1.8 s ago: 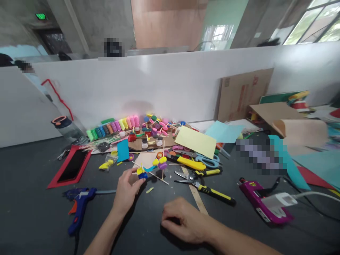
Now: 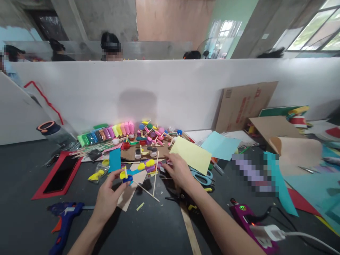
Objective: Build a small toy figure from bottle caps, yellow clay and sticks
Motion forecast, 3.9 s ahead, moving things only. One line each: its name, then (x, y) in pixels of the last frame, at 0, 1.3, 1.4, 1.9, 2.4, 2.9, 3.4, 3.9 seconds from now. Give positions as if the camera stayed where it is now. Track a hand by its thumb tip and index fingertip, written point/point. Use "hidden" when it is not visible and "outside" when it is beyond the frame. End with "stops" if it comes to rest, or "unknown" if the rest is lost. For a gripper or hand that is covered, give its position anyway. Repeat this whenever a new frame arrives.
blue, yellow and purple bottle-cap toy bike: (138, 171) (145, 190) (144, 192) (144, 197) (143, 202) (141, 203) hidden hidden
black and white bottle-cap toy bike: (146, 153) (153, 171) (153, 173) (151, 180) (149, 184) (149, 183) (144, 205) (139, 207)
left hand: (127, 180)/(124, 171) (130, 195)/(132, 185) (130, 196)/(132, 186) (129, 201)/(132, 192) (129, 206)/(132, 197) (124, 209)/(127, 194) (118, 219)/(117, 196) (121, 212)/(123, 200)
right hand: (160, 164)/(161, 157) (161, 174)/(160, 167) (160, 177)/(160, 170) (159, 185)/(159, 177) (157, 187)/(158, 180) (157, 188)/(158, 181) (151, 210)/(152, 198) (152, 210)/(150, 199)

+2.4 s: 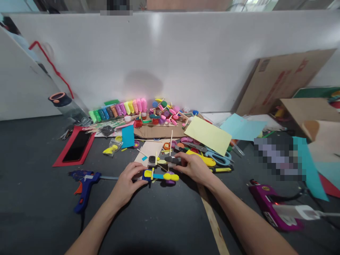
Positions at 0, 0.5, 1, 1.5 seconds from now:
black and white bottle-cap toy bike: (164, 161) (165, 160) (162, 177) (157, 179)
left hand: (146, 179)/(148, 171) (142, 180)/(145, 168) (140, 187)/(138, 167) (141, 182)/(143, 172)
right hand: (173, 164)/(174, 158) (175, 165)/(175, 159) (173, 182)/(173, 172) (173, 183)/(170, 173)

